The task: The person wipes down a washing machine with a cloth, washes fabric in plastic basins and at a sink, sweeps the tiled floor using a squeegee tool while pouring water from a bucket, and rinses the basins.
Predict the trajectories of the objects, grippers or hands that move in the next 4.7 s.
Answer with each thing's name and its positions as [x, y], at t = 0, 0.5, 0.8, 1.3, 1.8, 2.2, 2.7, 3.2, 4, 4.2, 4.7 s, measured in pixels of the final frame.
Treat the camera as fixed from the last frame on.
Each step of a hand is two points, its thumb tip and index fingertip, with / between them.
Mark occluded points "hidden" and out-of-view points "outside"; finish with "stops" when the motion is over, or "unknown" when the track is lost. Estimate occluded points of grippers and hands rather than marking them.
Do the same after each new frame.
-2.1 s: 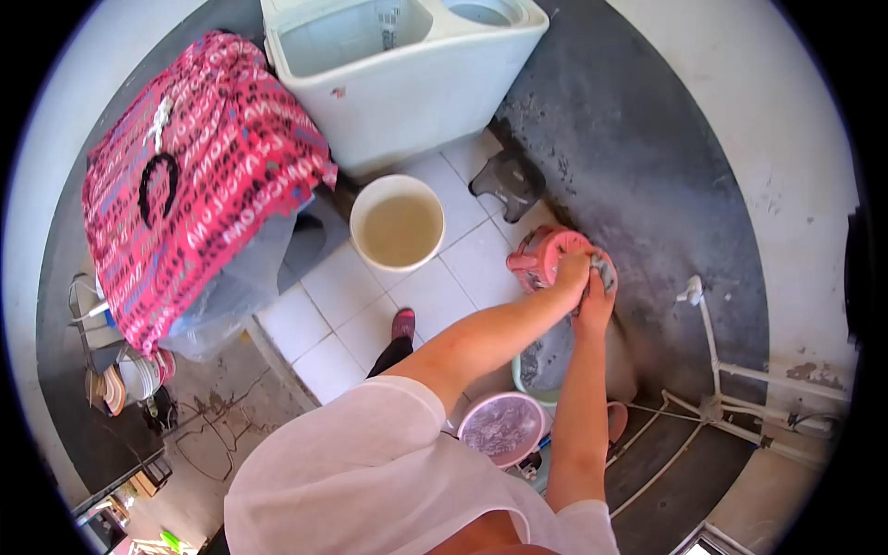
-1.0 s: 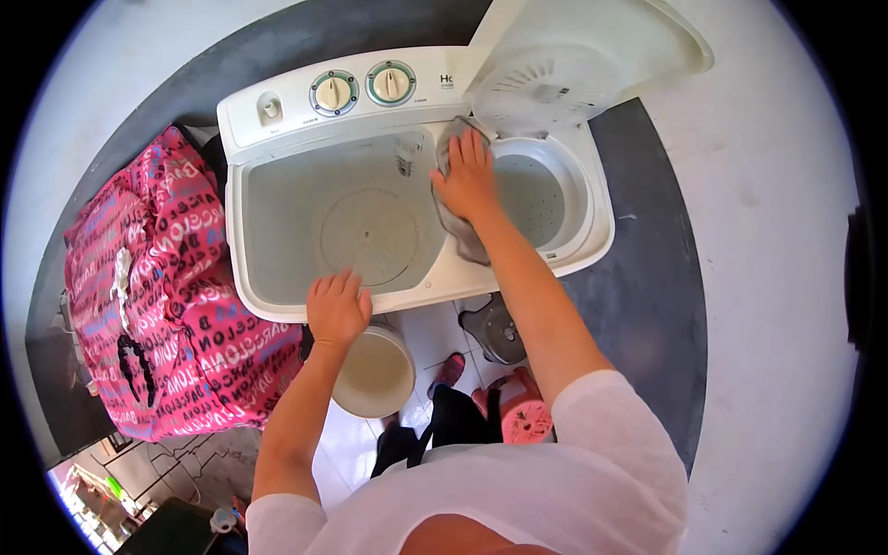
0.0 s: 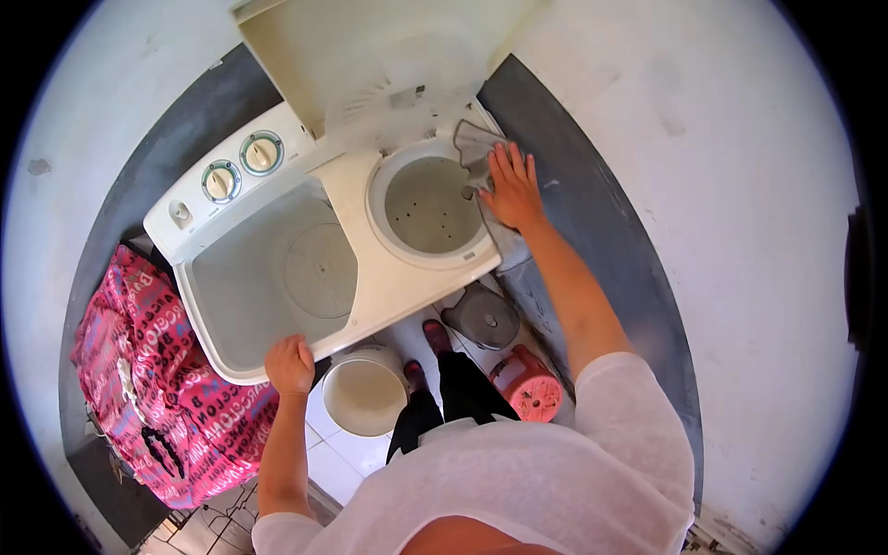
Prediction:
grey cleaning cloth: [488, 180] [482, 163] [464, 268] [399, 271] [586, 297] [459, 146] [384, 126] [435, 207] [360, 117] [345, 74] [420, 124]
cream spin tub lid: [388, 62] [388, 62] [400, 64] [421, 92] [430, 199] stops
left hand: [301, 343]/[300, 340] [273, 303]/[258, 282] [255, 64]/[219, 29] [333, 164]/[317, 110] [394, 321]/[395, 286] [347, 320]/[324, 292] [347, 318]/[328, 296] stops
right hand: [484, 189]/[495, 154] [481, 175]/[489, 139] [469, 277]/[472, 238] [434, 275]/[418, 262] [599, 287]/[594, 277] [448, 184]/[464, 149] [333, 159]/[366, 116] [441, 257]/[436, 219] [357, 118]/[360, 83] [347, 68]/[365, 37] [429, 144]/[429, 119]

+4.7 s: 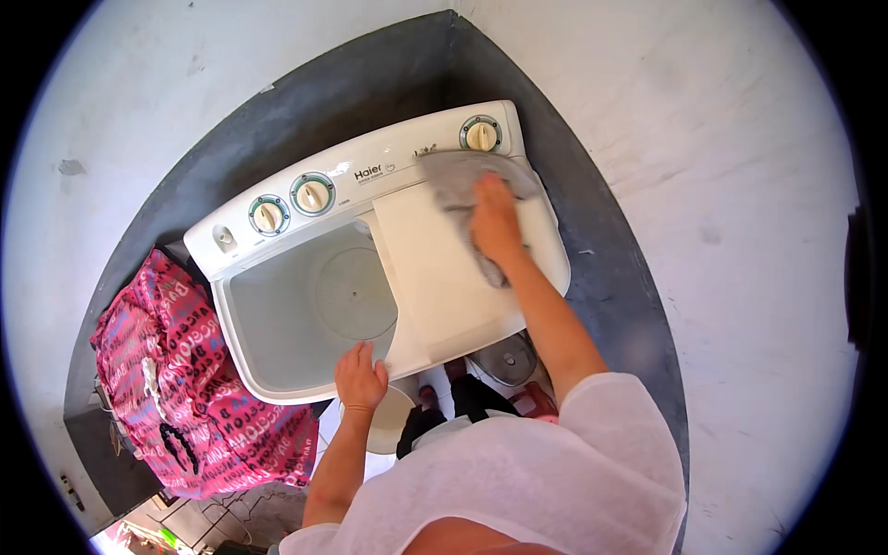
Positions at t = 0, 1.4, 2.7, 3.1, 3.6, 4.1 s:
grey cleaning cloth: [472, 187] [341, 212] [221, 256] [234, 264] [218, 269] [193, 302]
left hand: [378, 363]/[369, 345] [302, 376]/[293, 364] [292, 380]/[290, 379] stops
right hand: [478, 209]/[481, 183] [272, 179]/[274, 161] [240, 270]/[217, 267] [243, 255]/[235, 253] [215, 260]/[205, 258] [208, 321]/[201, 314]

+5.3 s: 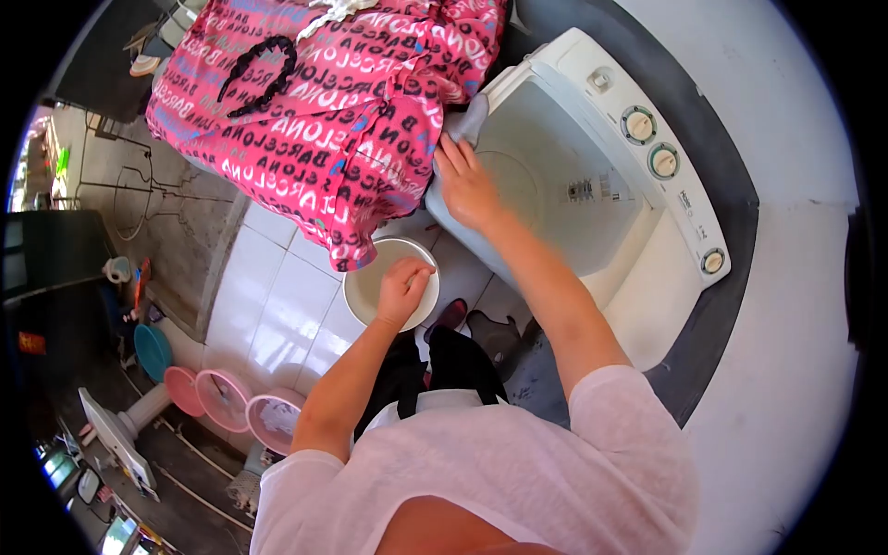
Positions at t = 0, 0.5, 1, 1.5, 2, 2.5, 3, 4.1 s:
grey cleaning cloth: [465, 128] [454, 171] [501, 106] [456, 150] [586, 273] [627, 213] [596, 257] [597, 346]
left hand: [424, 272]/[427, 272] [395, 297]/[401, 298] [359, 325]/[366, 324] [382, 319]/[389, 320] [445, 301]/[451, 302] [445, 299]/[450, 298] [418, 310]/[425, 308] [492, 240]/[499, 221]
right hand: [446, 181]/[441, 152] [462, 207]/[469, 178] [505, 75]/[531, 71] [454, 179]/[463, 161] [579, 305]/[587, 293] [633, 234]/[637, 231] [601, 275]/[604, 273] [619, 365]/[621, 360]

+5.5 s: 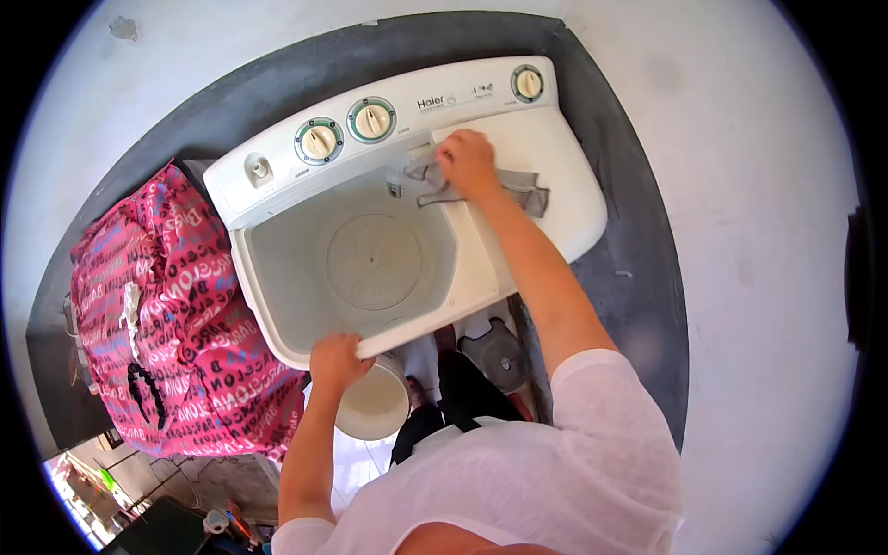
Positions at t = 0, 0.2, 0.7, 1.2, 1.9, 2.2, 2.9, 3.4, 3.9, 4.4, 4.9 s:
grey cleaning cloth: [472, 186] [534, 130] [500, 112] [358, 98] [292, 114] [405, 95] [395, 85] [406, 101] [345, 242] [278, 348] [423, 313]
crumpled white tissue: [130, 308] [130, 308] [130, 308] [130, 308] [130, 308] [130, 308] [122, 305] [210, 490] [254, 550] outside outside
left hand: [373, 357]/[358, 345] [368, 356]/[358, 342] [367, 361]/[352, 347] [365, 360]/[354, 349] [365, 360]/[354, 352] [363, 354]/[355, 341] [126, 310]/[119, 313] [206, 507]/[197, 494] outside outside outside
right hand: [447, 152]/[448, 149] [532, 110]/[534, 107] [474, 108]/[484, 85] [308, 99]/[317, 95] [314, 117]/[295, 105] [397, 89]/[384, 69] [393, 77]/[382, 59] [397, 91]/[389, 66] [337, 230]/[313, 206] [285, 354]/[270, 331] [450, 331]/[425, 327]

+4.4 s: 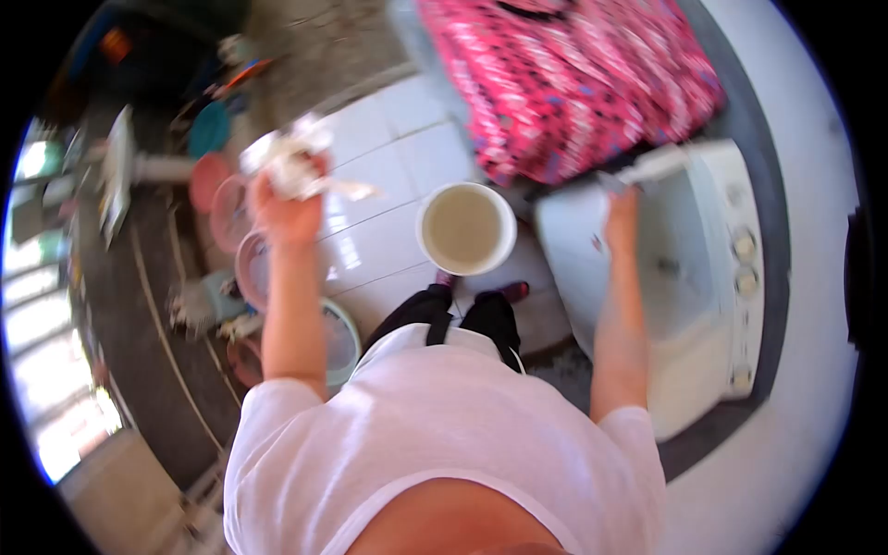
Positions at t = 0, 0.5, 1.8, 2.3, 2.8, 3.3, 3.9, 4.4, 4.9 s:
grey cleaning cloth: [615, 187] [653, 328] [716, 313] [674, 324] [618, 306] [442, 128] [351, 64] [296, 68] hidden
crumpled white tissue: [296, 160] [347, 174] [523, 178] [422, 208] [201, 254] [154, 274] [133, 194] [186, 107] [201, 14]
left hand: [259, 180]/[275, 144] [341, 156]/[349, 152] [550, 167]/[554, 168] [395, 188]/[416, 179] [183, 259]/[184, 249] [140, 285]/[138, 268] [120, 194]/[125, 185] [178, 98]/[185, 99] [199, 7]/[202, 7]
right hand: [613, 195]/[628, 182] [638, 349]/[644, 330] [714, 326]/[725, 329] [680, 330]/[689, 328] [603, 279]/[609, 284] [440, 124]/[437, 127] [350, 62]/[355, 65] [294, 63]/[299, 73] [291, 37]/[295, 45]

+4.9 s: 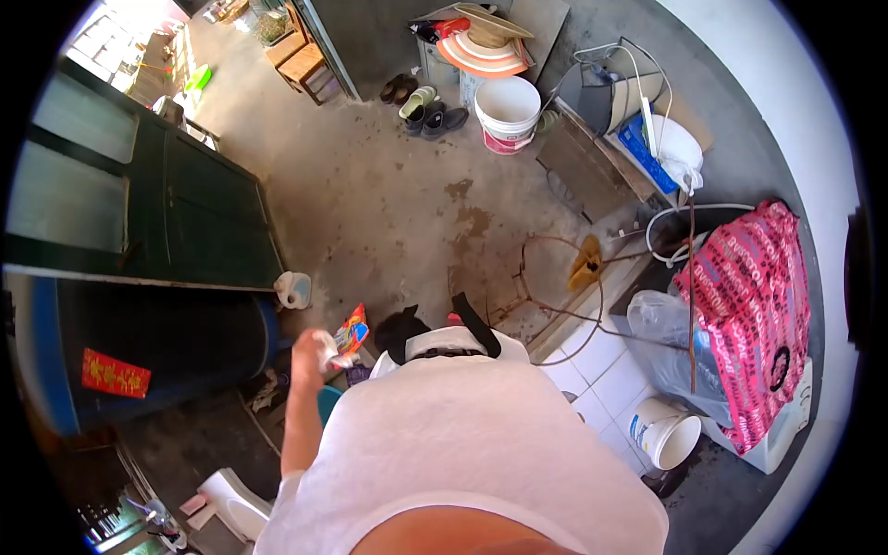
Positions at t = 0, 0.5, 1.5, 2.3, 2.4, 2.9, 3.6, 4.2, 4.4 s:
grey cleaning cloth: hidden hidden hidden [391, 146] [404, 151] [483, 141] [499, 145] [476, 147] [475, 141]
crumpled white tissue: [327, 348] [256, 12] hidden [446, 97] [446, 97] [446, 97] [446, 97] [451, 105] [428, 76]
left hand: [319, 339]/[326, 336] [236, 21]/[239, 8] [300, 199]/[292, 202] [365, 403]/[364, 407] [337, 383]/[339, 384] [339, 146]/[334, 144] [435, 92]/[435, 87] [447, 104]/[450, 103] [423, 80]/[424, 78]
right hand: [559, 381]/[557, 384] [532, 325]/[531, 333] [517, 174]/[521, 180] [397, 143]/[403, 144] [410, 149]/[416, 151] [486, 141]/[494, 148] [494, 144]/[499, 150] [478, 140]/[486, 147] [478, 136]/[483, 141]

